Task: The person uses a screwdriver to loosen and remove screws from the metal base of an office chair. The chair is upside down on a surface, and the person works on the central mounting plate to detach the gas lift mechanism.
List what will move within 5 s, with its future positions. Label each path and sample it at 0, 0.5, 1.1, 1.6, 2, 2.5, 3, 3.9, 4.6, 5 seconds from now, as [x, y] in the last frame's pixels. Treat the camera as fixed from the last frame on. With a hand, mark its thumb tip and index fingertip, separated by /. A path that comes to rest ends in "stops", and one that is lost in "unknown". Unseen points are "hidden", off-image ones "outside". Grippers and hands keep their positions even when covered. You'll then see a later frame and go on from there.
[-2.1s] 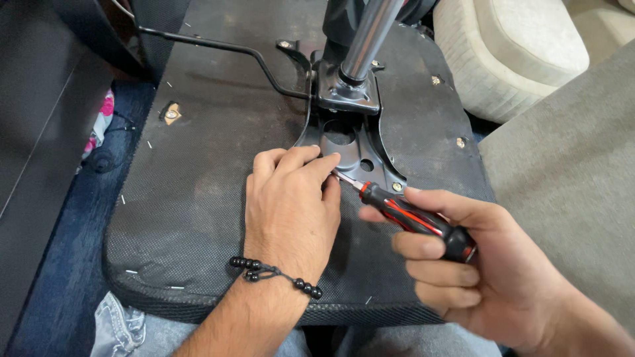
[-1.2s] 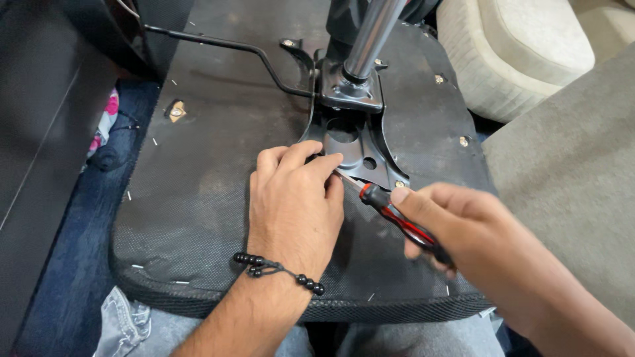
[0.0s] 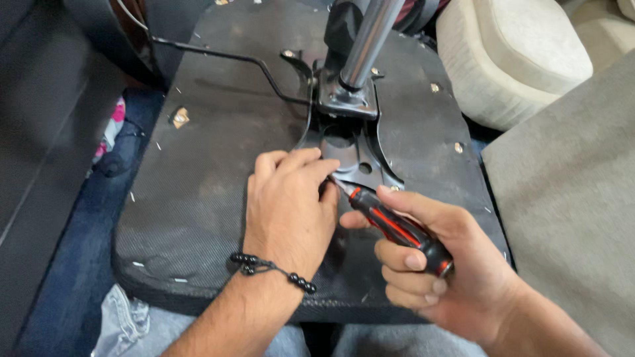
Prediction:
black and red screwdriver: [387, 219] [378, 213] [385, 223] [387, 216] [377, 216] [390, 219] [377, 223] [374, 228] [374, 220] [380, 214]
right hand: [392, 193]/[348, 223] [365, 221]/[369, 243] [406, 202]/[396, 232] [391, 208]/[362, 235] [379, 200]/[385, 204] [391, 198]/[366, 228] [396, 204]/[386, 246] [383, 206]/[352, 239] [395, 207]/[358, 228] [367, 220]/[387, 215]

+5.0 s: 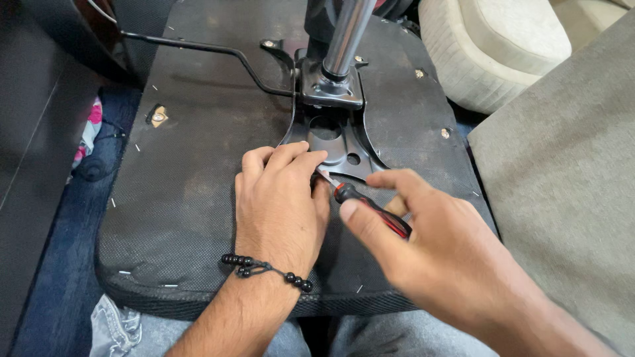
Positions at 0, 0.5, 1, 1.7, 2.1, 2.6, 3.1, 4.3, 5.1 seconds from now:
black and red screwdriver: [370, 210] [366, 205] [371, 218] [364, 221] [375, 217] [387, 206] [367, 213] [386, 217] [383, 210]
right hand: [357, 217]/[377, 211] [364, 192]/[373, 239] [378, 193]/[336, 225] [380, 209]/[372, 243] [388, 199]/[383, 232] [400, 182]/[360, 211] [356, 224]/[374, 214] [391, 196]/[365, 232] [403, 194]/[373, 231]

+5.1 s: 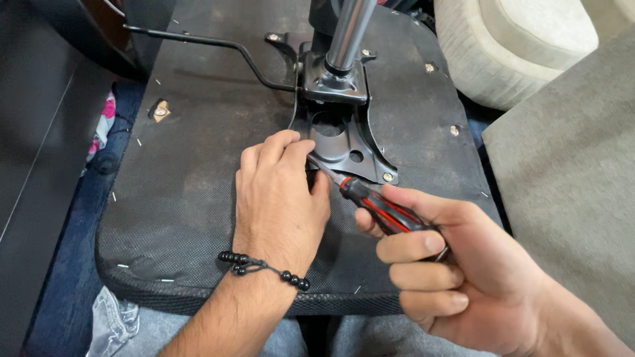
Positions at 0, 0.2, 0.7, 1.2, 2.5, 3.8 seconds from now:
black and red screwdriver: [378, 206] [364, 199] [383, 202] [377, 209] [362, 212] [396, 257]
left hand: [322, 176]/[309, 143] [323, 173]/[319, 148] [323, 171]/[321, 146] [324, 174]/[324, 150] [320, 180]/[320, 149] [334, 176]/[318, 146]
right hand: [399, 190]/[366, 227] [391, 217]/[394, 211] [398, 184]/[358, 213] [376, 224]/[389, 204] [380, 200]/[357, 235] [415, 265]/[401, 283]

